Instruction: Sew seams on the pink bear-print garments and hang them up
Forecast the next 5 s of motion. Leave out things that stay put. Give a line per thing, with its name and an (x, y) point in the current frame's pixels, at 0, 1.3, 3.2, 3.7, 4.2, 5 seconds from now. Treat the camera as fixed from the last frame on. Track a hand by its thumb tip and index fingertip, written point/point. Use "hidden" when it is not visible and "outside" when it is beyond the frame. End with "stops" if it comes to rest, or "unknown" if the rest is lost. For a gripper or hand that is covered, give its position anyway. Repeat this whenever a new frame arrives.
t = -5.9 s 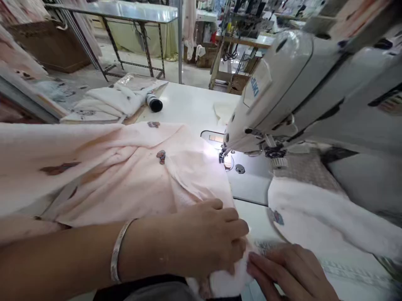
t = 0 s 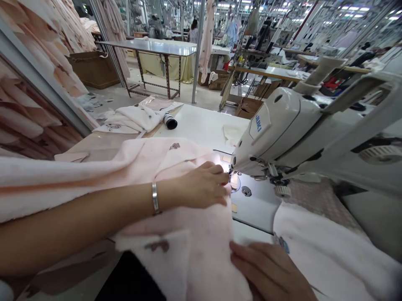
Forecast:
pink bear-print fleece garment: (148, 169) (148, 151) (79, 205) (129, 175) (138, 166) (134, 182)
left hand: (229, 199)/(227, 190) (223, 190)/(222, 177) (196, 252)/(209, 256) (208, 179)/(210, 184) (213, 174)/(214, 178) (224, 207)/(223, 191)

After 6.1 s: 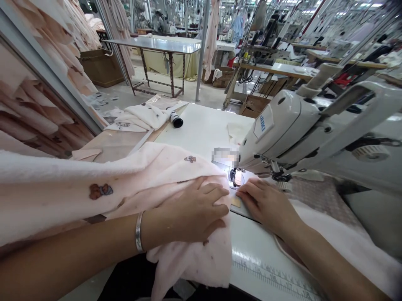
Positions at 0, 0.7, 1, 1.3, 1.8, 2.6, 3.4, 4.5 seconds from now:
pink bear-print fleece garment: (144, 177) (145, 172) (146, 163) (149, 163) (150, 168) (151, 168) (151, 169) (154, 159)
left hand: (224, 221)/(223, 213) (223, 184)/(226, 180) (222, 178)/(219, 179) (225, 180)/(223, 181) (226, 175)/(228, 167) (233, 204)/(234, 182) (224, 195)/(224, 200) (226, 172)/(231, 163)
right hand: (242, 190)/(240, 190) (243, 202)/(237, 196) (233, 218)/(226, 213) stops

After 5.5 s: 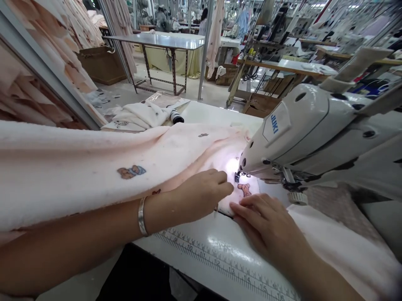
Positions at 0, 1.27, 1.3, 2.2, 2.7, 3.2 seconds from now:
pink bear-print fleece garment: (148, 163) (149, 162) (149, 162) (149, 160) (147, 157) (143, 172)
left hand: (215, 192)/(220, 202) (228, 190)/(232, 185) (228, 189)/(232, 184) (231, 191)/(228, 198) (237, 186)/(230, 190) (224, 214)/(214, 194)
right hand: (241, 215)/(233, 206) (239, 208)/(237, 199) (238, 207)/(237, 198) (254, 192)/(245, 192) (250, 194)/(248, 183) (242, 206)/(236, 194)

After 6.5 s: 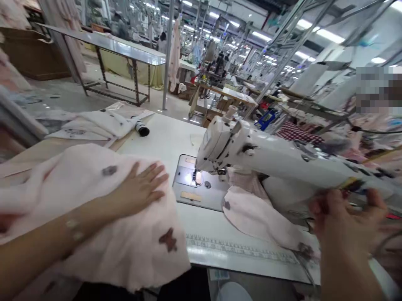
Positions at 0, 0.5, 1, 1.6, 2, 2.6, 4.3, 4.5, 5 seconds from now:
pink bear-print fleece garment: (100, 188) (85, 185) (84, 198) (78, 196) (45, 193) (19, 236) (63, 223) stops
red-handled thread snips: hidden hidden hidden hidden hidden hidden (212, 229) (209, 229) (218, 214)
left hand: (158, 190)/(166, 177) (181, 168)/(182, 157) (167, 221)/(165, 220) (166, 206)/(175, 199) (161, 186)/(161, 182) (157, 237)/(154, 194) (199, 215)/(197, 223) (195, 215)/(191, 225) (192, 215)/(189, 218)
right hand: (340, 186)/(359, 179) (170, 268)/(160, 240) (188, 224)/(177, 214) (189, 226)/(179, 216) (190, 236)/(193, 201) (192, 224)/(202, 197) (208, 245)/(209, 231) (204, 240)/(208, 223) (206, 218)/(220, 197)

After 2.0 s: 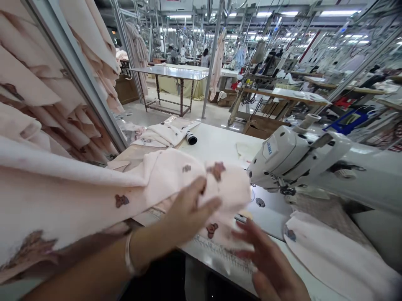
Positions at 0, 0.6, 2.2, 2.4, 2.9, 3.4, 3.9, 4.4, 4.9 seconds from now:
pink bear-print fleece garment: (141, 186) (128, 212) (147, 210) (146, 210) (146, 211) (147, 211) (147, 211) (149, 212) (151, 215)
red-handled thread snips: hidden hidden (278, 259) (273, 258) (285, 243) (272, 257) (271, 256) (271, 252) (303, 264)
left hand: (220, 195)/(216, 192) (218, 246)/(215, 202) (259, 237)/(257, 245) (254, 235)/(249, 245) (249, 233)/(246, 236) (249, 230)/(246, 235) (248, 231)/(245, 236) (253, 234)/(249, 240) (258, 244)/(263, 254)
right hand: (251, 258)/(252, 219) (253, 245)/(263, 216) (275, 277)/(273, 260) (269, 270)/(271, 250) (268, 242)/(285, 221) (270, 260)/(267, 249) (267, 260)/(265, 249) (268, 256)/(265, 242) (279, 260)/(301, 231)

